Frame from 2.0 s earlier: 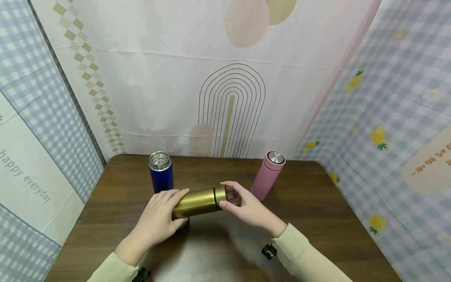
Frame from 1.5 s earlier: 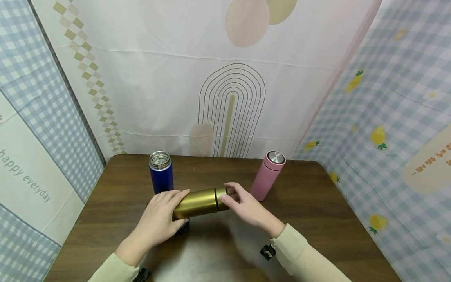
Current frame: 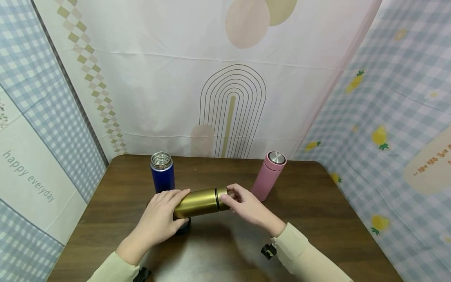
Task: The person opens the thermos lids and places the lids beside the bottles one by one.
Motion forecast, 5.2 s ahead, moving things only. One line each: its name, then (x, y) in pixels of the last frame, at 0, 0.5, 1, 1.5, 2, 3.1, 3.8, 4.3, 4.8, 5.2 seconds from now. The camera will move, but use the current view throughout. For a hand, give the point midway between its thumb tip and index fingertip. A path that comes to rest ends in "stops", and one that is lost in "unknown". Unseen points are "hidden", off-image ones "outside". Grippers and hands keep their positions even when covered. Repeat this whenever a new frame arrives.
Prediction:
gold thermos bottle: (189, 204) (188, 204) (187, 204) (187, 205) (187, 206) (187, 209) (181, 213) (180, 211) (189, 201) (197, 195)
gold thermos lid: (223, 198) (223, 197) (222, 198) (222, 198) (222, 199) (223, 202) (226, 203) (233, 199) (235, 201) (238, 202)
left hand: (191, 204) (190, 204) (189, 205) (189, 205) (189, 206) (189, 208) (182, 214) (180, 211) (189, 202) (198, 196)
right hand: (224, 194) (223, 192) (221, 195) (222, 192) (221, 195) (222, 199) (225, 204) (233, 198) stops

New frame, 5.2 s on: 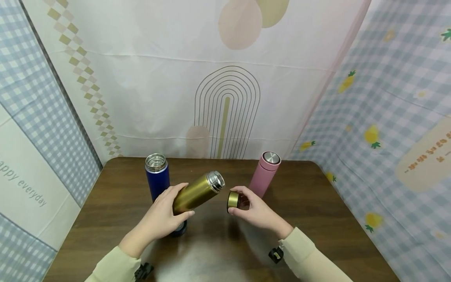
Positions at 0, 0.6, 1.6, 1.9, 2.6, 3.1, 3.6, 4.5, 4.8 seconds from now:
gold thermos bottle: (192, 196) (202, 186) (199, 177) (197, 177) (200, 176) stops
gold thermos lid: (234, 202) (236, 206) (227, 209) (220, 211) stops
left hand: (193, 198) (203, 189) (200, 179) (199, 178) (203, 179) (204, 178) (200, 177) (200, 200) (214, 203)
right hand: (232, 200) (236, 203) (227, 209) (222, 210) (216, 211) (216, 212) (217, 209) (251, 199) (263, 194)

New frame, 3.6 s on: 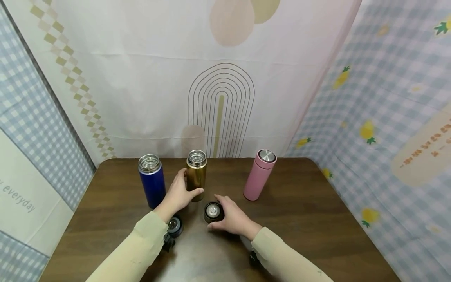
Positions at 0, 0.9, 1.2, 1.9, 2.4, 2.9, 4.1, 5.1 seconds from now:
pink thermos bottle: (257, 180) (257, 180) (257, 180) (257, 180) (258, 180) (258, 182) (206, 203) (204, 206)
pink thermos lid with silver top: (266, 159) (266, 159) (266, 159) (266, 159) (265, 159) (264, 168) (228, 181) (232, 191)
left hand: (196, 178) (196, 201) (209, 203) (242, 184) (257, 177) (256, 182) (213, 204) (208, 205)
right hand: (214, 209) (248, 198) (259, 193) (273, 166) (270, 163) (263, 167) (230, 181) (228, 190)

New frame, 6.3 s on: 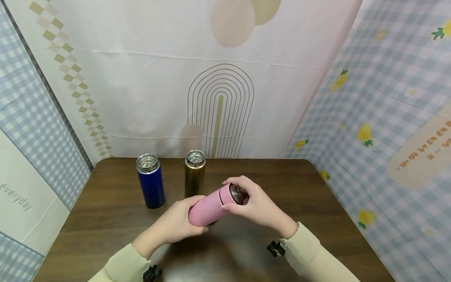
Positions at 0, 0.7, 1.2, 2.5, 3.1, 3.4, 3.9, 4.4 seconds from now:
pink thermos bottle: (204, 211) (200, 206) (200, 206) (194, 206) stops
left hand: (211, 214) (203, 206) (202, 205) (199, 204) stops

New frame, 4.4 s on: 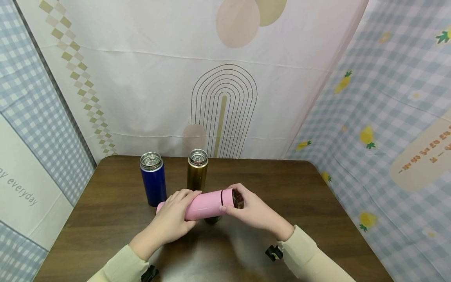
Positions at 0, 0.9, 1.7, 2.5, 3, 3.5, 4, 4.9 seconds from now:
right hand: (226, 199) (227, 196) (227, 199) (229, 196) (228, 200) (230, 205) (229, 198) (231, 208)

